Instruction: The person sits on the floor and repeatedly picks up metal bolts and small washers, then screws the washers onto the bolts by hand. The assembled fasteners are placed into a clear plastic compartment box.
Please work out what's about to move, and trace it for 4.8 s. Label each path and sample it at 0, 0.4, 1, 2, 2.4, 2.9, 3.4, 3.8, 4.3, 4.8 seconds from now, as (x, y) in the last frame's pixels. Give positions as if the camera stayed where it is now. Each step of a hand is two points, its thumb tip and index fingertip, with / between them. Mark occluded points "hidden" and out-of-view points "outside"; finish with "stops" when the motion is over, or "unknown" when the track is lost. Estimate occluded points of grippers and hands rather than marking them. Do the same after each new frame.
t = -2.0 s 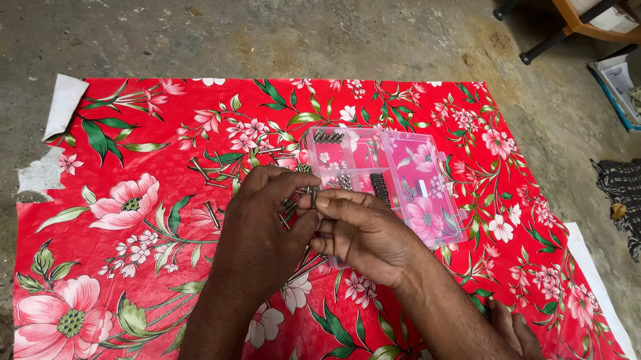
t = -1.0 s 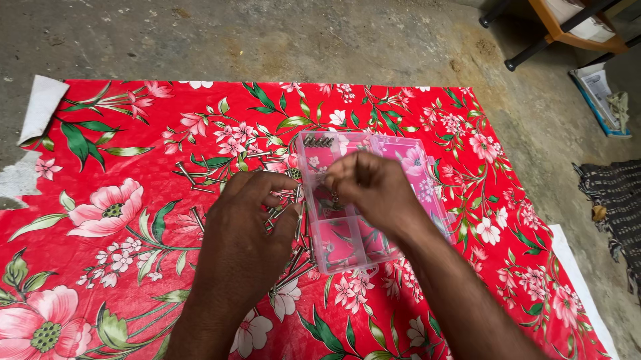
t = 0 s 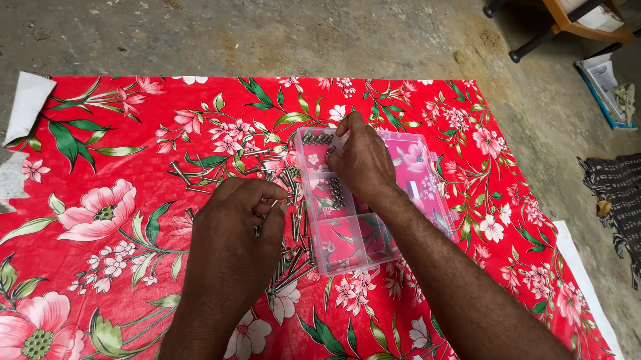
short metal bolt: hidden hidden hidden hidden hidden hidden hidden hidden (271, 218) (295, 204)
left hand: (278, 208)/(279, 195) (278, 208)/(278, 197) (257, 202)/(258, 190) (196, 200)/(220, 193) (203, 212)/(222, 199) (213, 209)/(225, 200) (225, 210)/(227, 205) (231, 208)/(231, 208) (252, 208)/(259, 209) (268, 209)/(273, 200)
right hand: (330, 159)/(342, 133) (332, 155)/(345, 127) (337, 158)/(351, 123) (291, 273)/(257, 229) (313, 251)/(292, 204) (301, 247)/(280, 210) (284, 263)/(266, 225) (276, 263)/(276, 236) (275, 228)/(267, 209) (309, 215)/(298, 185)

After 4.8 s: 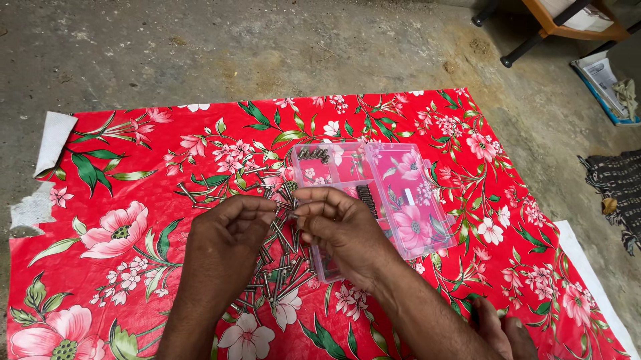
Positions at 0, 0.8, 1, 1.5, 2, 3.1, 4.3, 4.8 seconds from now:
left hand: (268, 220)/(272, 211) (290, 236)/(295, 201) (292, 235)/(290, 199) (289, 231)/(284, 202) (288, 231)/(284, 203) (291, 224)/(282, 201) (288, 233)/(287, 203) (294, 223)/(291, 209)
right hand: (304, 222)/(294, 196) (290, 225)/(292, 194) (297, 217)/(293, 196) (300, 215)/(284, 222) (297, 215)/(281, 224) (293, 221)/(286, 209) (297, 222)/(284, 223) (292, 219)/(296, 211)

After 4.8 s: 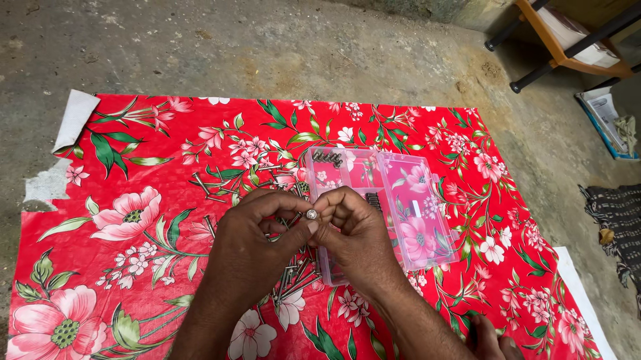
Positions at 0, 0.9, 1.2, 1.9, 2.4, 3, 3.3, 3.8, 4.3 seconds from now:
short metal bolt: (311, 214) (303, 211) (307, 217) (334, 164) (338, 160) stops
left hand: (313, 224)/(311, 210) (304, 222)/(306, 202) (297, 226)/(300, 209) (294, 217)/(295, 211) (294, 217)/(295, 211) (292, 216)/(293, 208) (290, 216)/(291, 207) (288, 214)/(289, 207) (288, 213)/(288, 211)
right hand: (309, 221)/(313, 213) (308, 221)/(309, 216) (316, 220)/(314, 212) (341, 172)/(341, 163) (335, 174)/(345, 149) (333, 172)/(350, 145) (331, 170)/(350, 144) (330, 167)/(348, 142) (335, 169)/(352, 139)

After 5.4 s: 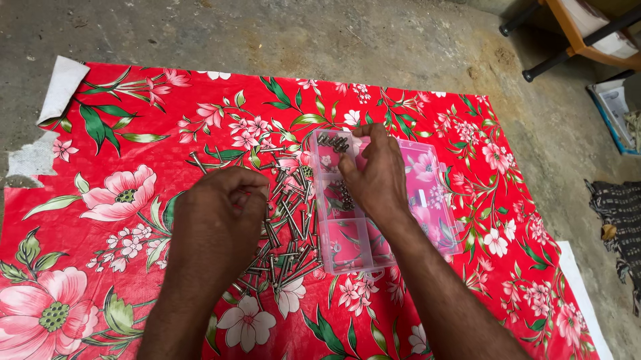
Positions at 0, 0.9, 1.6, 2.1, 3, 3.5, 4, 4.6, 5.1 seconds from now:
short metal bolt: hidden hidden hidden (280, 217) (416, 174) (448, 187) (451, 209) (491, 187) (539, 164)
left hand: (261, 193)/(262, 187) (227, 204)/(239, 195) (250, 208)/(252, 206) (266, 208)/(273, 202) (507, 336)/(485, 331) (539, 338)/(494, 350) (453, 333)/(432, 337) (478, 202)/(507, 123) (538, 193)/(559, 150)
right hand: (342, 156)/(360, 132) (286, 254)/(279, 230) (269, 239)/(270, 215) (281, 235)/(284, 217) (417, 174)/(417, 177) (443, 191)/(442, 186) (455, 206)/(453, 204) (495, 191)/(488, 183) (545, 176)/(534, 164)

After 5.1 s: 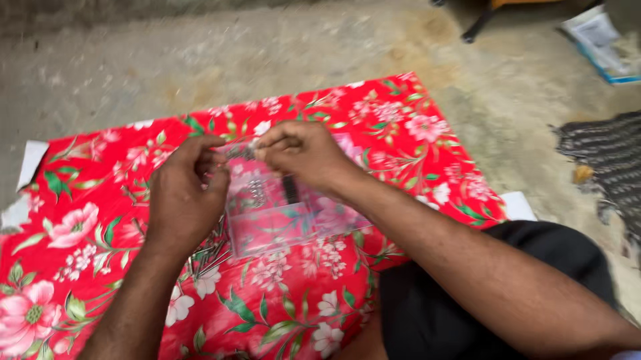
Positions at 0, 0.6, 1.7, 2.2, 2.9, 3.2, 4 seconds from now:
short metal bolt: (254, 148) (234, 172) (258, 192) (251, 190) (227, 185) stops
left hand: (222, 168)/(220, 141) (234, 185)/(229, 160) (222, 213)/(222, 209) (224, 212)/(221, 209) (215, 191)/(209, 167) (228, 191)/(225, 173) (224, 194)/(221, 175)
right hand: (260, 154)/(257, 148) (242, 178)/(241, 174) (259, 191)/(260, 193) (253, 190)/(256, 193) (233, 185)/(230, 183) (235, 187)/(235, 189) (238, 190)/(237, 189)

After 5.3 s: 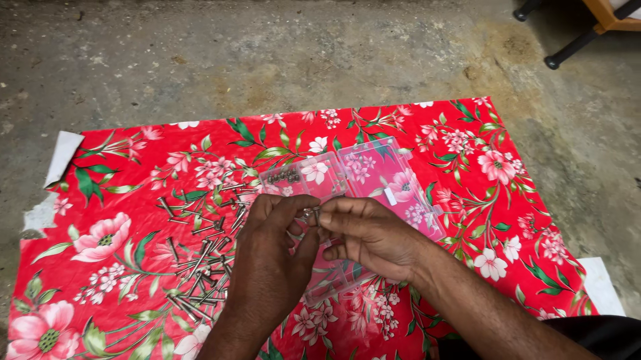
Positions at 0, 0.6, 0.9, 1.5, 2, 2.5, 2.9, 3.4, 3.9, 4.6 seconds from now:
short metal bolt: (314, 214) (312, 219) (312, 218) (311, 224) (317, 215) (282, 179) (288, 172) stops
left hand: (317, 235)/(316, 204) (308, 233)/(314, 201) (310, 227)/(313, 205) (306, 233)/(307, 217) (268, 207)/(276, 192) (228, 191)/(235, 175) (227, 185)/(233, 172) (232, 185)/(241, 175) (206, 178)/(208, 167) (27, 143)/(50, 131)
right hand: (328, 214)/(319, 219) (323, 224)/(318, 220) (324, 221)/(320, 215) (324, 222)/(316, 216) (322, 219)/(318, 211) (291, 189)/(283, 179) (299, 194)/(288, 182) (302, 204)/(285, 185) (300, 217)/(285, 191) (255, 276)/(242, 227)

